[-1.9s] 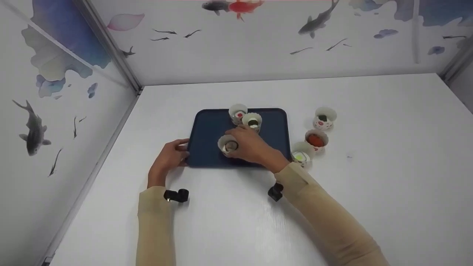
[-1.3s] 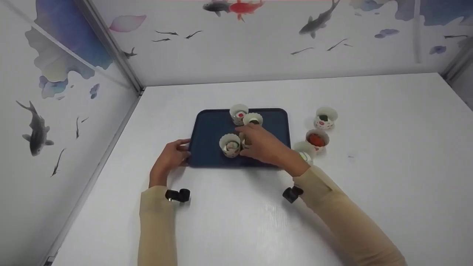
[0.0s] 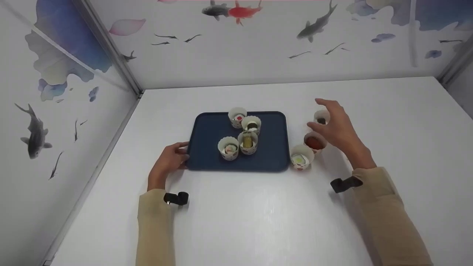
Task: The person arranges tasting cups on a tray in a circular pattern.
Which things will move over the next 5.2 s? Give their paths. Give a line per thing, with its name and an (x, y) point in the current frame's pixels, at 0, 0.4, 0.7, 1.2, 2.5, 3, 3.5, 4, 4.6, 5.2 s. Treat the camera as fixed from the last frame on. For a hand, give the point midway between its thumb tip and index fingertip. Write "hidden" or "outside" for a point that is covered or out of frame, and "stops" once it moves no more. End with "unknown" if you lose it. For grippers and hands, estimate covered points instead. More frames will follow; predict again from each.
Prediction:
paper cup with dark green sushi: (322, 120) (322, 120) (322, 120) (324, 121) (306, 116) (276, 115) (257, 114) (239, 120) (217, 123) (215, 131)
right hand: (315, 114) (325, 113) (327, 116) (326, 119) (307, 114) (278, 113) (259, 113) (240, 120) (219, 122) (217, 131)

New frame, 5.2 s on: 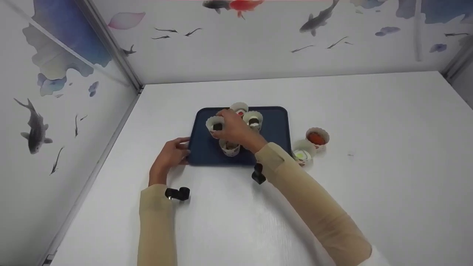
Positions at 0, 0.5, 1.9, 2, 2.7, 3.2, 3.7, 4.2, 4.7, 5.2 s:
right hand: (219, 126) (219, 131) (255, 120) (260, 122) (295, 125) (314, 127) (322, 133) (320, 140) (318, 140) (317, 136)

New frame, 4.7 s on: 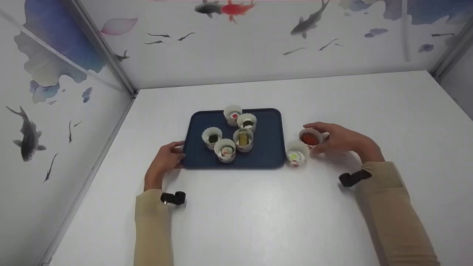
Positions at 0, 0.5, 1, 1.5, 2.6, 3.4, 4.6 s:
paper cup with red-orange sushi: (310, 139) (310, 134) (307, 124) (298, 122) (254, 112) (221, 111) (206, 123)
right hand: (311, 141) (310, 137) (307, 125) (299, 124) (254, 113) (223, 112) (210, 124)

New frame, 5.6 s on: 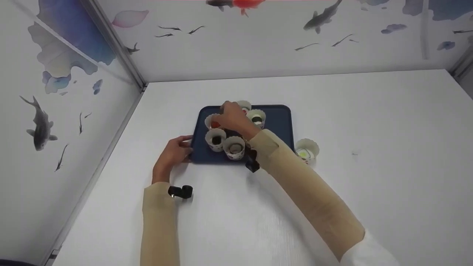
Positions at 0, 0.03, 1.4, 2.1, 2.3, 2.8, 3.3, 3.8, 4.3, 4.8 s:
right hand: (221, 116) (221, 115) (261, 109) (292, 136) (295, 140) (300, 150) stops

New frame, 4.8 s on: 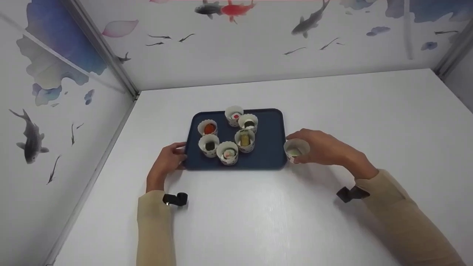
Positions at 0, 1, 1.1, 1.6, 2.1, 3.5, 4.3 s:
paper cup with light green sushi: (296, 151) (253, 134) (248, 132) (231, 123) (222, 114) (216, 117) (221, 120)
right hand: (294, 152) (251, 136) (246, 134) (230, 125) (222, 116) (218, 116) (223, 113)

